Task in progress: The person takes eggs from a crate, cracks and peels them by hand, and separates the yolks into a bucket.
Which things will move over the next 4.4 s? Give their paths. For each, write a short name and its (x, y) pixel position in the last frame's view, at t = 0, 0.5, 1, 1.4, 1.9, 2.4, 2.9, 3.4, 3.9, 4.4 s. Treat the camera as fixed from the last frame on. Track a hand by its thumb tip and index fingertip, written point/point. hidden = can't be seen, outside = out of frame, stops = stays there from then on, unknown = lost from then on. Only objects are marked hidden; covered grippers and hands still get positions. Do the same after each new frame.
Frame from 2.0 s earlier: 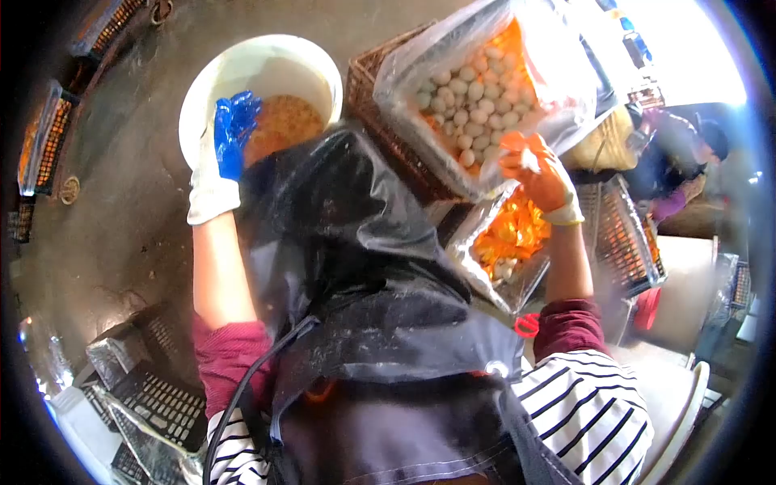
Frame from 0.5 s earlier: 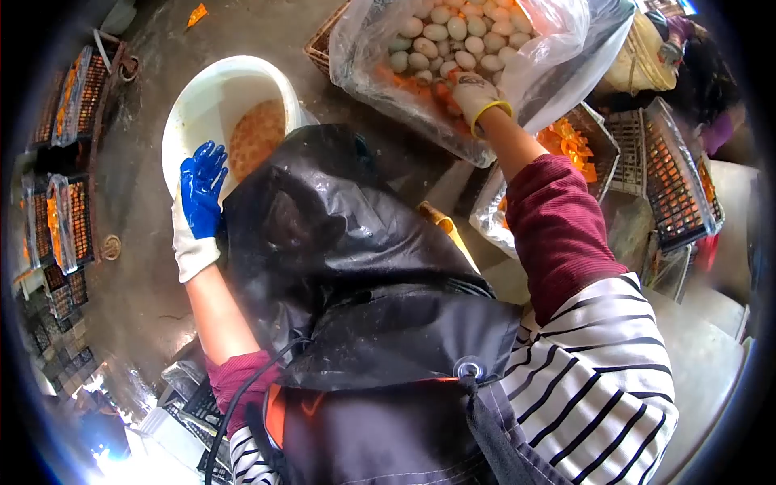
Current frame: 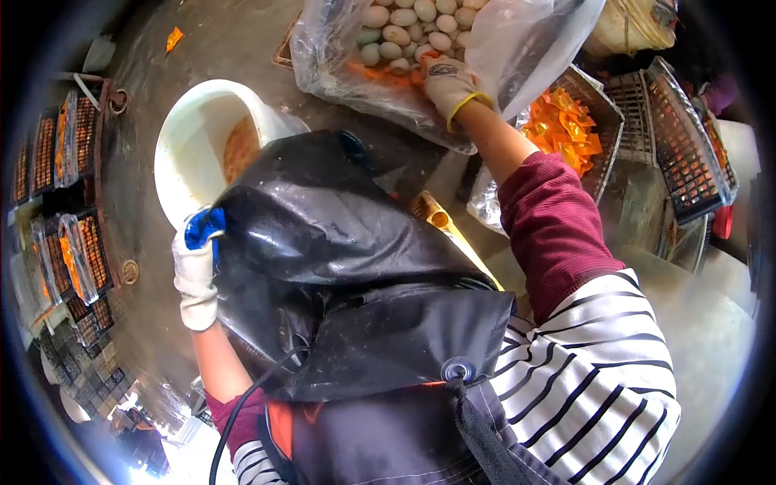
pale duck egg: hidden hidden (289, 66) (224, 103) (170, 179) (178, 172) (176, 182) (165, 175) hidden hidden
left hand: (215, 225)/(213, 210) (224, 191)/(221, 169) (180, 184)/(191, 172) (184, 176)/(179, 162) (191, 168)/(172, 154) (168, 188)/(174, 178) (177, 169)/(185, 157) (148, 200)/(164, 175) (180, 176)/(190, 157) (176, 182)/(195, 167)
right hand: (434, 72)/(434, 69) (430, 71)/(430, 65) (282, 45)/(276, 60) (211, 86)/(220, 91) (163, 200)/(158, 188) (170, 163)/(181, 158) (152, 193)/(152, 189) (155, 169)/(163, 167) (531, 169)/(532, 166) (412, 35)/(404, 22)

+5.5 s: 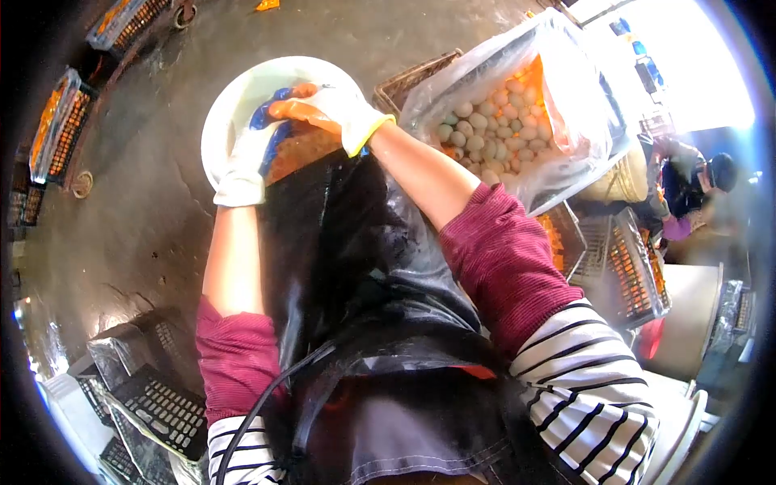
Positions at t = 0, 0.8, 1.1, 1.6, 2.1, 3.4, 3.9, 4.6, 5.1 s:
pale duck egg: (281, 112) (268, 122) (274, 116) (301, 103) hidden hidden hidden hidden hidden
pale duck egg: hidden hidden hidden hidden hidden hidden hidden (384, 91) (297, 111)
left hand: (285, 110)/(289, 93) (259, 114)/(270, 112) (268, 110)/(271, 103) (229, 111)/(253, 107) (253, 108)/(269, 100) (293, 122)/(299, 103) (273, 104)/(280, 91) (269, 108)/(283, 101) (294, 113)/(298, 92)
right hand: (290, 107)/(283, 113) (271, 113)/(267, 120) (277, 108)/(275, 105) (315, 86)/(303, 90) (527, 252)/(529, 244) (282, 151)/(271, 131) (485, 122)/(483, 119) (393, 103)/(385, 75) (294, 106)/(293, 99)

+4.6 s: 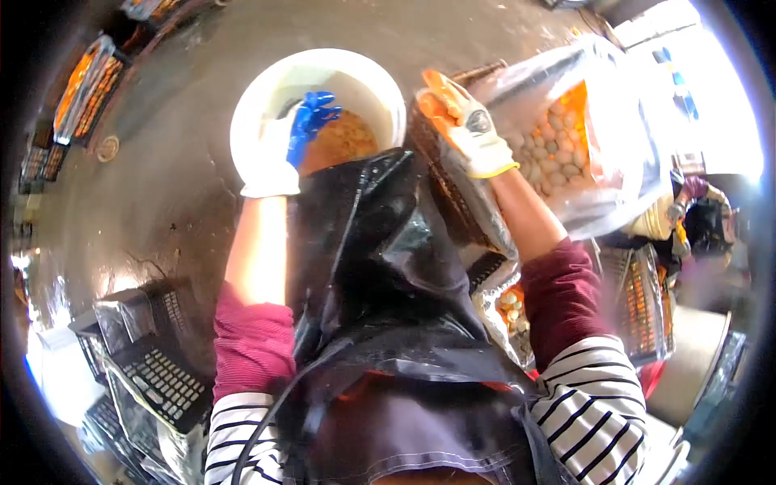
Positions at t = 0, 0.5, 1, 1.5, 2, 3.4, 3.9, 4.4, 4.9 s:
pale duck egg: (426, 99) (334, 110) (327, 110) (315, 114) (309, 110) hidden hidden hidden hidden
pale duck egg: hidden hidden hidden hidden hidden hidden (476, 147) (358, 106) (333, 110)
left hand: (305, 101)/(321, 96) (331, 112)/(337, 91) (325, 115)/(328, 106) (305, 107)/(317, 103) (303, 114)/(309, 108) (305, 111)/(322, 109) (319, 99)/(337, 104) (343, 116)/(341, 100) (328, 124)/(324, 106)
right hand: (434, 112)/(429, 82) (331, 105)/(331, 96) (329, 109)/(333, 107) (329, 100)/(325, 100) (312, 106)/(309, 99) (517, 200)/(518, 193) (477, 160)/(477, 137) (358, 111)/(362, 100) (346, 107)/(338, 103)

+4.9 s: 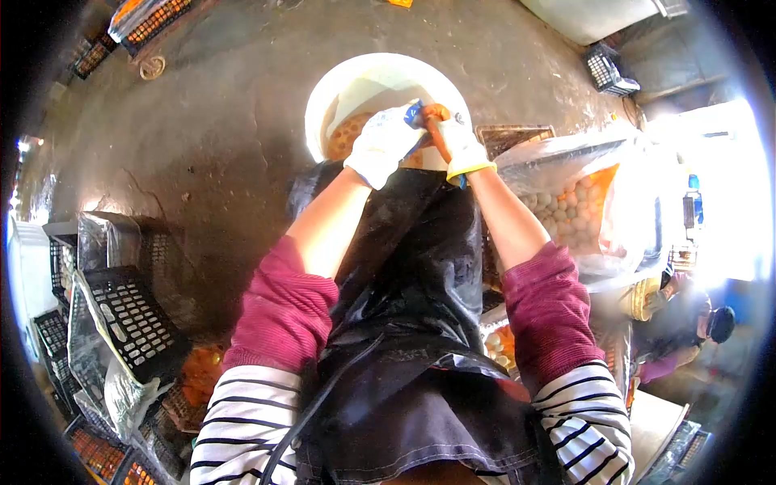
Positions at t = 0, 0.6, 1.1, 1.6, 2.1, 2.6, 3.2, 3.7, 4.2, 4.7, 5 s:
clear plastic crate liner: (580, 209) (580, 209) (580, 209) (580, 209) (580, 209) (579, 219) (586, 216) (594, 227) (580, 234) (603, 229) (608, 219)
orange plastic sheet: (603, 184) (603, 184) (603, 184) (603, 184) (603, 184) (609, 216) (622, 207) (629, 228) (621, 236) (630, 233) (632, 227)
pale duck egg: (422, 118) (412, 118) (423, 113) (553, 299) hidden hidden hidden hidden hidden hidden hidden
left hand: (421, 127)/(421, 110) (408, 106)/(413, 100) (410, 77)/(426, 88) (381, 92)/(403, 93) (373, 97)/(401, 102) (415, 104)/(429, 118) (424, 119)/(429, 124) (417, 112)/(428, 124) (417, 118)/(422, 127) (414, 116)/(420, 125) (489, 135)/(478, 90)
right hand: (429, 120)/(422, 113) (420, 110)/(410, 105) (431, 99)/(419, 97) (538, 308)/(545, 294) (568, 262)/(574, 249) (606, 223)/(611, 215) (634, 228)/(636, 209) (670, 242)/(675, 223) (655, 278)/(660, 262) (618, 293)/(627, 273) (650, 234)/(659, 220)

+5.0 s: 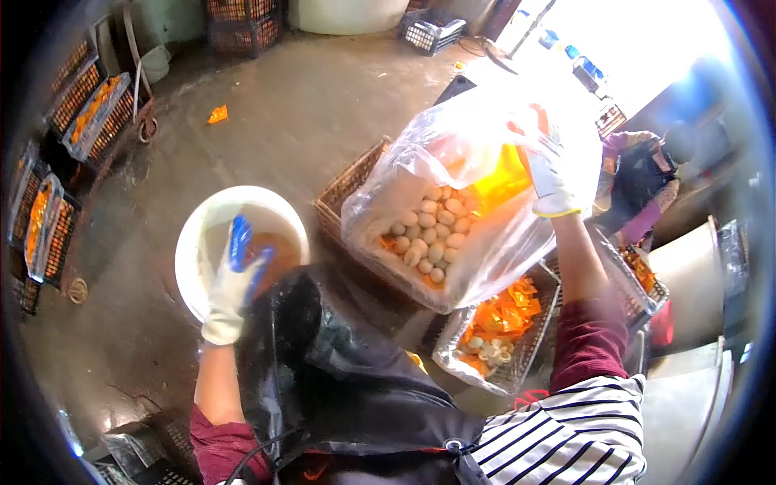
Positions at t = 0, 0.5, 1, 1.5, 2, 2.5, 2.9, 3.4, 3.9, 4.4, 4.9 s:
clear plastic crate liner: (461, 196) (502, 190) (479, 175) (458, 188) (462, 185) (443, 189) (455, 173) (424, 168) (428, 175) (426, 195) (426, 195)
orange plastic sheet: (497, 177) (528, 181) (505, 178) (497, 182) (498, 181) (495, 180) (505, 160) (483, 150) (482, 149) (490, 143) (490, 143)
left hand: (270, 247)/(245, 213) (466, 118)/(458, 100) (461, 78)/(454, 76) (437, 100)/(436, 89) (423, 120)/(428, 104) (272, 172)/(282, 172) (232, 275)/(240, 269) (244, 263)/(253, 259) (257, 271)/(261, 267) (251, 274)/(257, 268) (231, 256)/(243, 247)
right hand: (519, 169)/(520, 147) (537, 201)/(540, 180) (552, 162)/(553, 145) (549, 158)/(544, 152) (550, 159)/(545, 156) (555, 166)/(549, 164) (525, 196)/(525, 186) (452, 91)/(451, 72) (459, 86)/(463, 69) (411, 204)/(421, 196) (372, 209)/(361, 211)

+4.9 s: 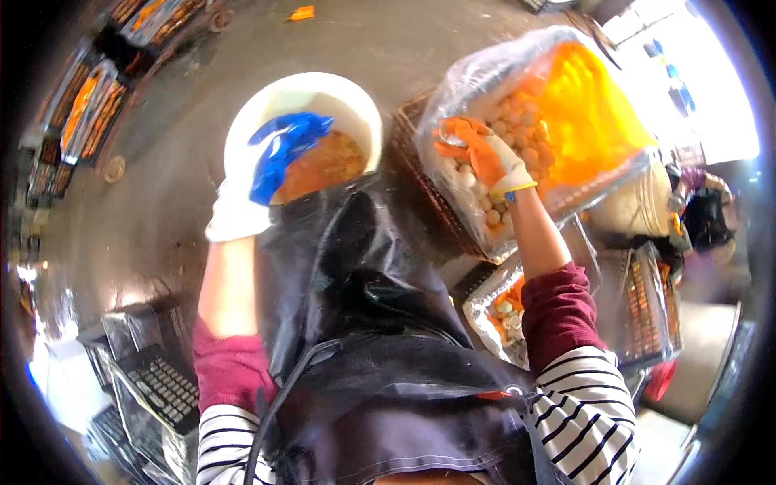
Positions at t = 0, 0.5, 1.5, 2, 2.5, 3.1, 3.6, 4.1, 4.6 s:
pale duck egg: (452, 136) (358, 128) (285, 133) (295, 124) (294, 122) (552, 242) hidden hidden hidden
pale duck egg: hidden hidden hidden hidden hidden hidden hidden (501, 181) (296, 133)
left hand: (296, 126)/(312, 121) (308, 138)/(313, 124) (276, 125)/(290, 112) (285, 121)/(302, 116) (245, 119)/(280, 110) (266, 126)/(288, 118) (276, 128)/(296, 123) (290, 128)/(308, 126) (288, 133)/(304, 134)
right hand: (463, 126)/(449, 125) (362, 119)/(365, 107) (274, 130)/(273, 129) (287, 112)/(286, 118) (291, 101)/(288, 111) (557, 243)/(551, 236) (488, 191)/(489, 181) (487, 188)/(490, 183) (303, 130)/(303, 124)

